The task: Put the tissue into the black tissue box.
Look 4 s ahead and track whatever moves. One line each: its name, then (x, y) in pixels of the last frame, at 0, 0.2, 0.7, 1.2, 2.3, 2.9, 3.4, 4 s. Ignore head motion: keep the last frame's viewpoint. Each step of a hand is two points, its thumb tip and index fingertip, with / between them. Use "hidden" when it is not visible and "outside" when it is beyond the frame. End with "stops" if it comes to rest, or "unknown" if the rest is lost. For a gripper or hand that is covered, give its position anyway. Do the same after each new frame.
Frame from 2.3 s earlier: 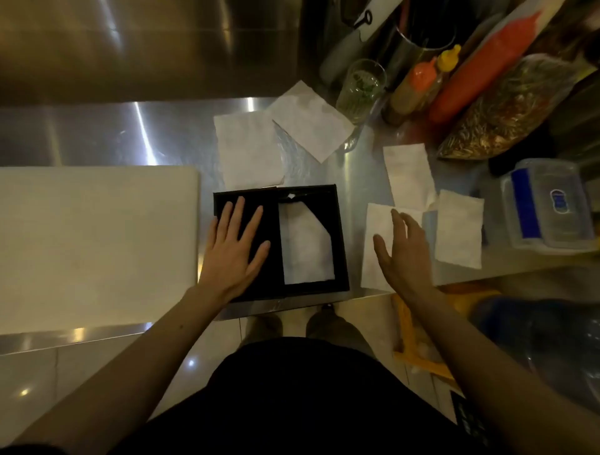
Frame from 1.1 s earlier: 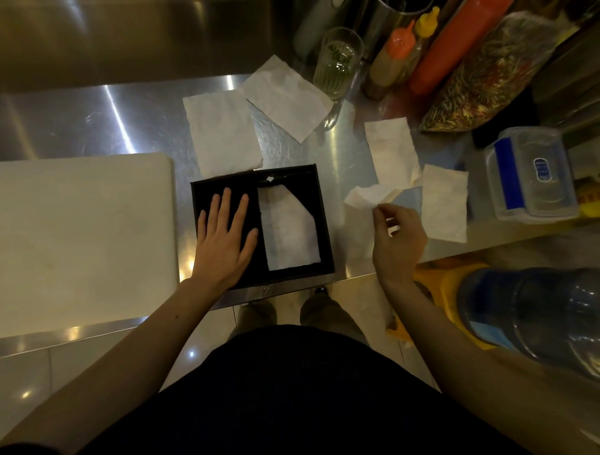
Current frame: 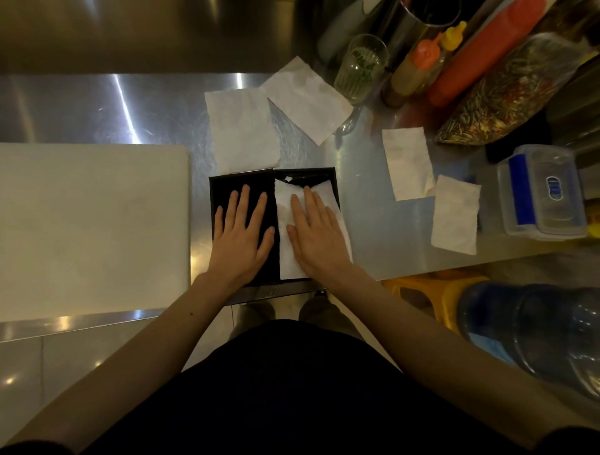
white tissue: (409, 163) (409, 163) (409, 163) (409, 163) (381, 175) (304, 229) stops
right hand: (291, 226)/(299, 196) (286, 232)/(294, 201) (283, 230)/(293, 198) (405, 170)/(414, 163) (393, 170)/(391, 168) (309, 221)/(315, 215) (285, 236)/(293, 207) (291, 234)/(300, 201)

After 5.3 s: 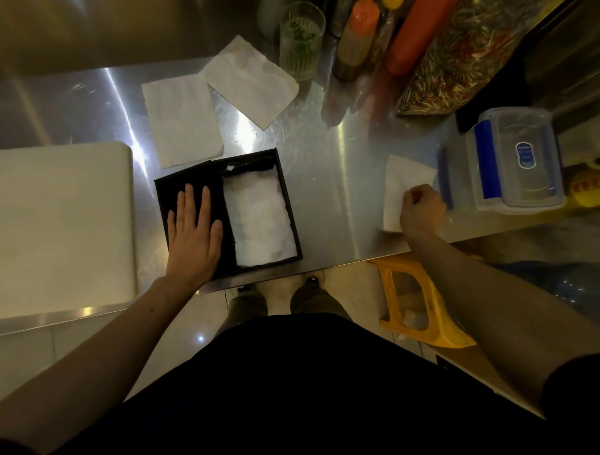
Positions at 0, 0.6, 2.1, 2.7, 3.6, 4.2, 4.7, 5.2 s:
white tissue: (408, 192) (270, 193) (260, 218) (260, 218) (260, 218) hidden hidden hidden
white tissue: (250, 82) (250, 82) (250, 82) (246, 81) (243, 128) (241, 215) (256, 216) (258, 217)
right hand: (411, 192)/(409, 194) (281, 193)/(280, 190) (253, 156)/(256, 135) (255, 83)/(262, 74) (262, 112)/(260, 114) (245, 214)/(257, 196) (240, 225)/(243, 192) (233, 225)/(235, 189)

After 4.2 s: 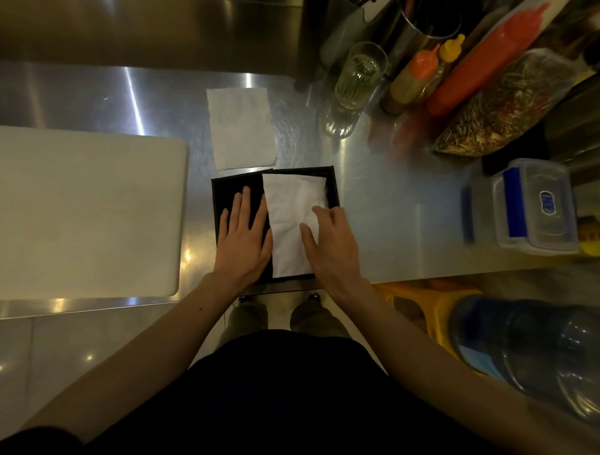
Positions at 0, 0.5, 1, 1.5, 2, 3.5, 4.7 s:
white tissue: (242, 129) (242, 129) (242, 129) (242, 129) (242, 129) (312, 214) (306, 227)
right hand: (303, 224)/(314, 209) (288, 234)/(294, 203) (282, 233)/(287, 199) (295, 204)/(297, 182) (255, 127)/(266, 127) (323, 207)/(326, 208) (283, 233)/(290, 198)

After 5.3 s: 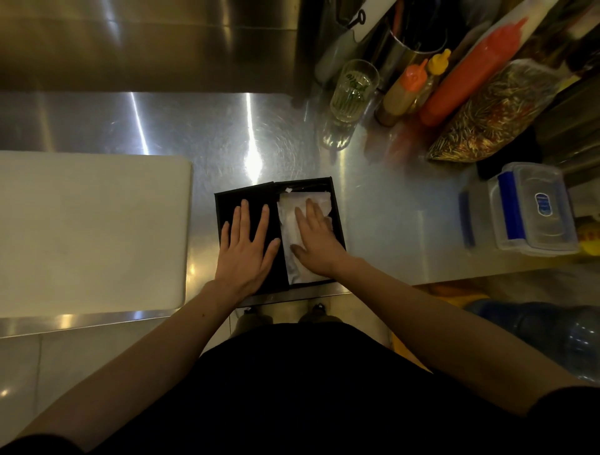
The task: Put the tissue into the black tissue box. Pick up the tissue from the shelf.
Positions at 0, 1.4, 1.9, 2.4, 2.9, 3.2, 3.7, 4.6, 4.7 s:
white tissue: (307, 237) (319, 238) stops
left hand: (274, 239)/(262, 207) outside unknown
right hand: (292, 242)/(300, 206) outside unknown

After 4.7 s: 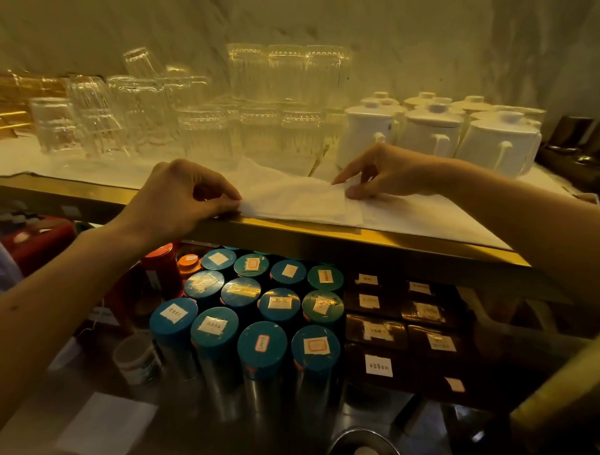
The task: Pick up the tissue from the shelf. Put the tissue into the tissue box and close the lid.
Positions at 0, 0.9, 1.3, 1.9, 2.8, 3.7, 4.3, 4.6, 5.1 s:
small stack of white tissues: (298, 194) (298, 189) (256, 176) (31, 215) hidden hidden hidden hidden hidden
left hand: (237, 204)/(242, 195) (230, 189)/(234, 175) (178, 182)/(177, 167) outside unknown
right hand: (348, 193)/(332, 182) (359, 176)/(347, 168) (316, 153)/(307, 143) (119, 183)/(104, 172) unknown

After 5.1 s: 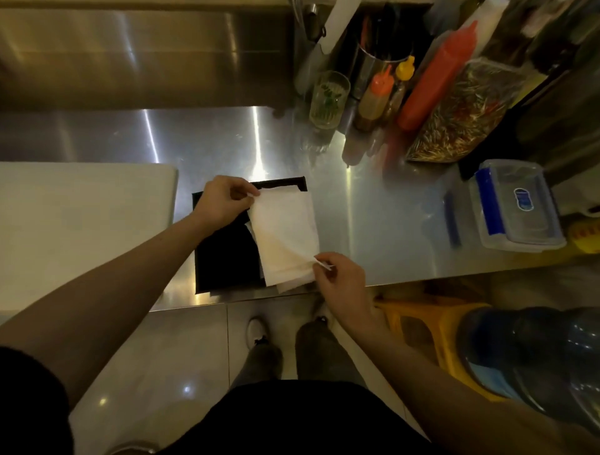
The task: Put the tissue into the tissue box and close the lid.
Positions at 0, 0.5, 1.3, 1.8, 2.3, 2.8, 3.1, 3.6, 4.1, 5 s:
black tissue box: (274, 235) (274, 235) (274, 235) (274, 235) (279, 229) (287, 227) (287, 229) (287, 230) (285, 206) (286, 213)
left hand: (251, 198)/(258, 194) (254, 193)/(263, 190) (238, 235)/(229, 208) (238, 236)/(219, 207) (216, 213)/(223, 202) (281, 234)/(265, 216) (281, 236)/(262, 217) (282, 238)/(261, 220) (267, 214)/(249, 184) (255, 216)/(252, 206)
right hand: (318, 264)/(315, 257) (311, 263)/(308, 254) (262, 236)/(269, 205) (261, 234)/(264, 202) (321, 209)/(305, 216) (318, 208)/(301, 217) (311, 222)/(304, 216) (311, 223)/(308, 218) (318, 210)/(311, 186) (313, 199)/(307, 190)

